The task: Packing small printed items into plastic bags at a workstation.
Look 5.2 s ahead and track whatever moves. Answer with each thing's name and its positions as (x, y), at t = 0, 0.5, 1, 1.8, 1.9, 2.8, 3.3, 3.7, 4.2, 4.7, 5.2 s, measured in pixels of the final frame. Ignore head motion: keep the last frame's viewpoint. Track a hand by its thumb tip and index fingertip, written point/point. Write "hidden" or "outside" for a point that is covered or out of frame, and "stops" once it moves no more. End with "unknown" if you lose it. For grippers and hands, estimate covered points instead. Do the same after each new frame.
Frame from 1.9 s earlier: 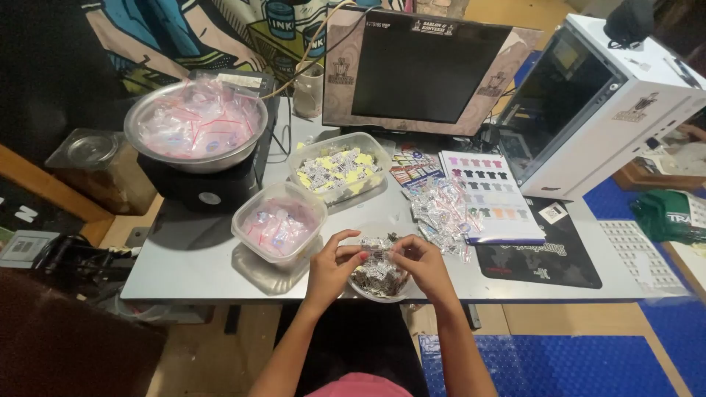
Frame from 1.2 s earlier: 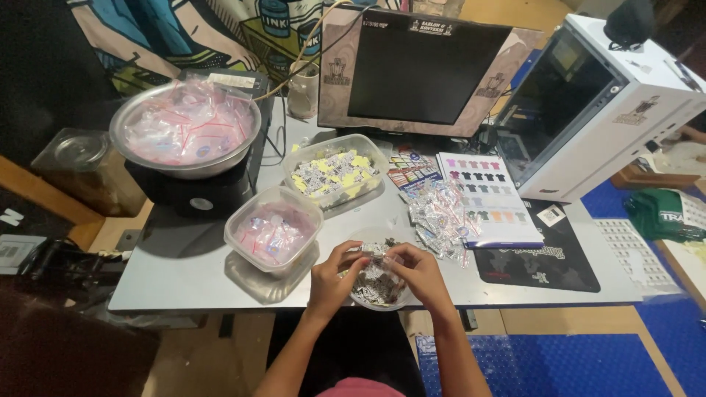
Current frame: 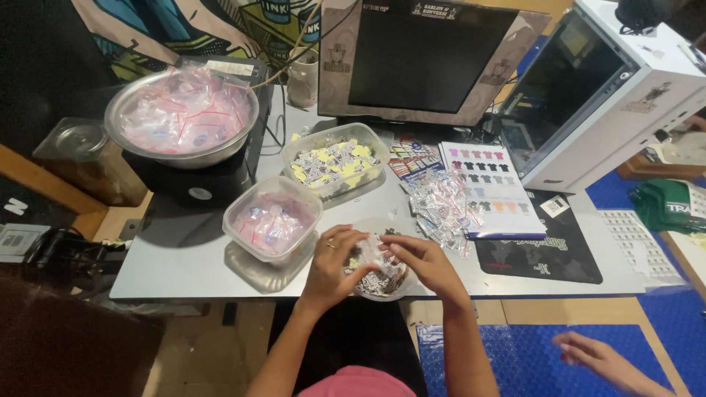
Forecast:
left hand: (378, 266)/(367, 236) (374, 263)/(367, 235) (373, 261)/(366, 233) (373, 261)/(366, 235) (373, 262)/(368, 234) (381, 270)/(374, 242) (371, 256)/(368, 231) (375, 255)/(370, 249) (375, 252)/(375, 247) stops
right hand: (391, 248)/(381, 239) (379, 263)/(376, 244) (379, 267)/(374, 249) (390, 248)/(383, 237) (391, 245)/(384, 234) (380, 258)/(382, 246) (379, 258)/(382, 237) (380, 260)/(387, 237) (381, 260)/(378, 248) (376, 263)/(380, 252) (373, 266)/(378, 243)

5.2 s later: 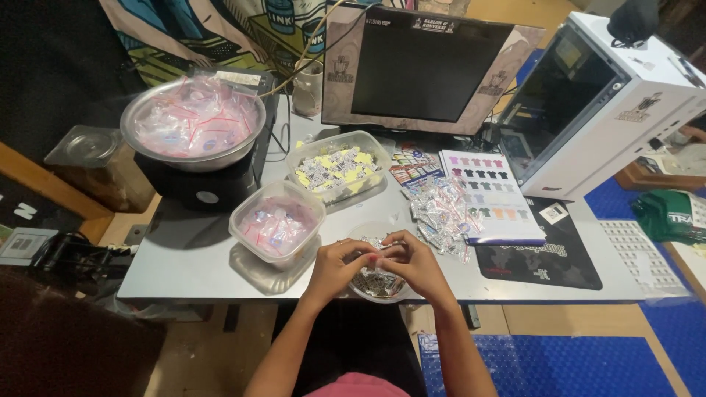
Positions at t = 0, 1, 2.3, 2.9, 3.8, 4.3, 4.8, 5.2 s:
left hand: (379, 257)/(378, 252) (372, 257)/(368, 238) (367, 252)/(357, 230) (368, 259)/(357, 232) (363, 255)/(360, 229) (367, 256)/(365, 249) (372, 262)/(369, 252) (371, 265)/(372, 252)

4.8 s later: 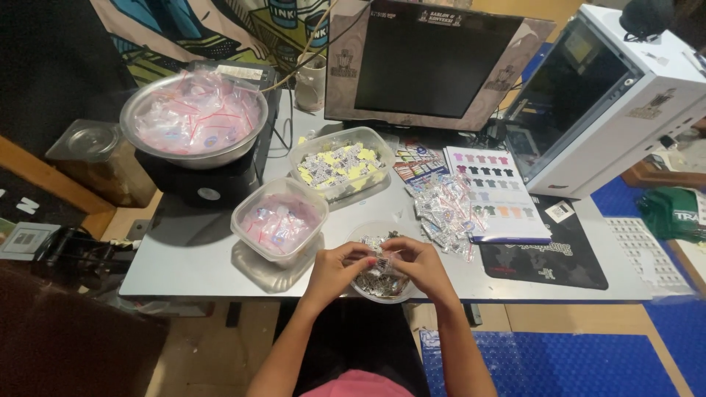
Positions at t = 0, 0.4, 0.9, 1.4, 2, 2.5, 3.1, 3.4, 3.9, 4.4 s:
left hand: (376, 261)/(373, 251) (375, 264)/(376, 250) (375, 263)/(374, 249) (372, 256)/(371, 242) (373, 258)/(374, 245) (372, 255)/(369, 236) (368, 250)/(371, 247) (372, 252)/(371, 248) (376, 255)/(377, 248) (376, 256)/(375, 251)

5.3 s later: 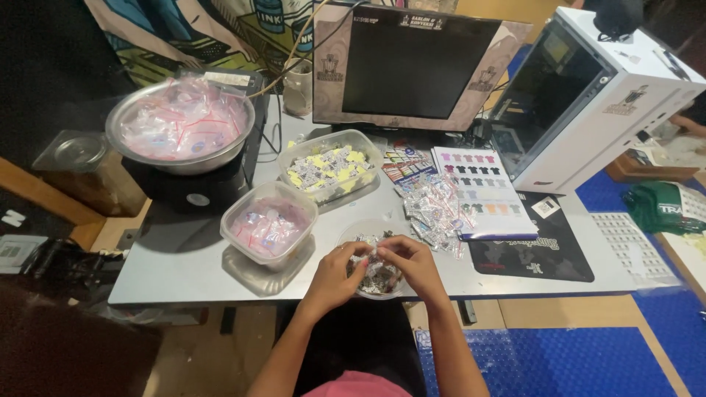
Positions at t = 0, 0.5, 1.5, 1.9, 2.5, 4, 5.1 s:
small clear zip bag: (373, 261) (371, 257) (369, 264) (428, 209) hidden hidden hidden
small clear zip bag: hidden hidden hidden hidden hidden (284, 231) (369, 260)
left hand: (368, 260)/(370, 252) (370, 253)/(363, 243) (365, 255)/(360, 256) (368, 258)/(357, 242) (367, 255)/(360, 243) (287, 231)/(278, 227) (367, 257)/(362, 252)
right hand: (375, 252)/(377, 244) (370, 259)/(372, 248) (371, 259)/(372, 255) (435, 212)/(438, 203) (394, 210)/(410, 194) (440, 203)/(434, 198) (370, 252)/(376, 246)

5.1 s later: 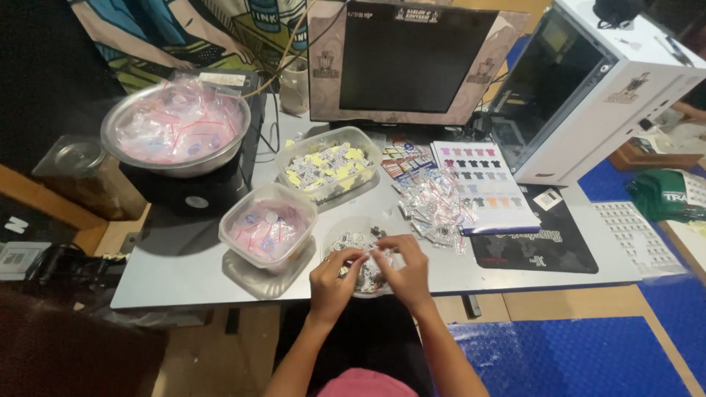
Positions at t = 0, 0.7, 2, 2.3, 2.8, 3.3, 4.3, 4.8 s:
left hand: (367, 257)/(363, 253) (363, 262)/(364, 259) (366, 260)/(362, 260) (365, 257)/(362, 260) (362, 257)/(337, 237) (379, 267)/(378, 240) (383, 277)/(375, 250) (383, 272)/(376, 255)
right hand: (370, 251)/(376, 245) (360, 261)/(360, 251) (367, 255)/(367, 251) (368, 257)/(367, 254) (376, 248)/(377, 247) (374, 255)/(374, 248) (372, 266)/(372, 259) (372, 268)/(370, 248)

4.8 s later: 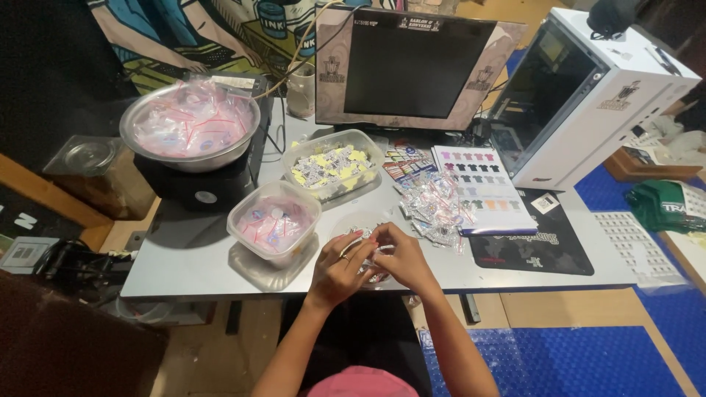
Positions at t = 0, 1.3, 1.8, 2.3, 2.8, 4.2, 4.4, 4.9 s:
small clear zip bag: (371, 254) (355, 255) (371, 253) (369, 253) (363, 256) (375, 262) stops
left hand: (383, 262)/(376, 245) (364, 266)/(348, 240) (376, 264)/(362, 238) (376, 267)/(361, 240) (375, 267)/(361, 239) (388, 276)/(381, 250) (380, 272)/(374, 248) (388, 277)/(379, 249)
right hand: (372, 259)/(371, 240) (373, 244)/(372, 237) (387, 249)/(384, 241) (384, 251)/(383, 233) (373, 255)/(375, 245) (379, 263)/(382, 243) (373, 264)/(376, 244) (376, 267)/(373, 244)

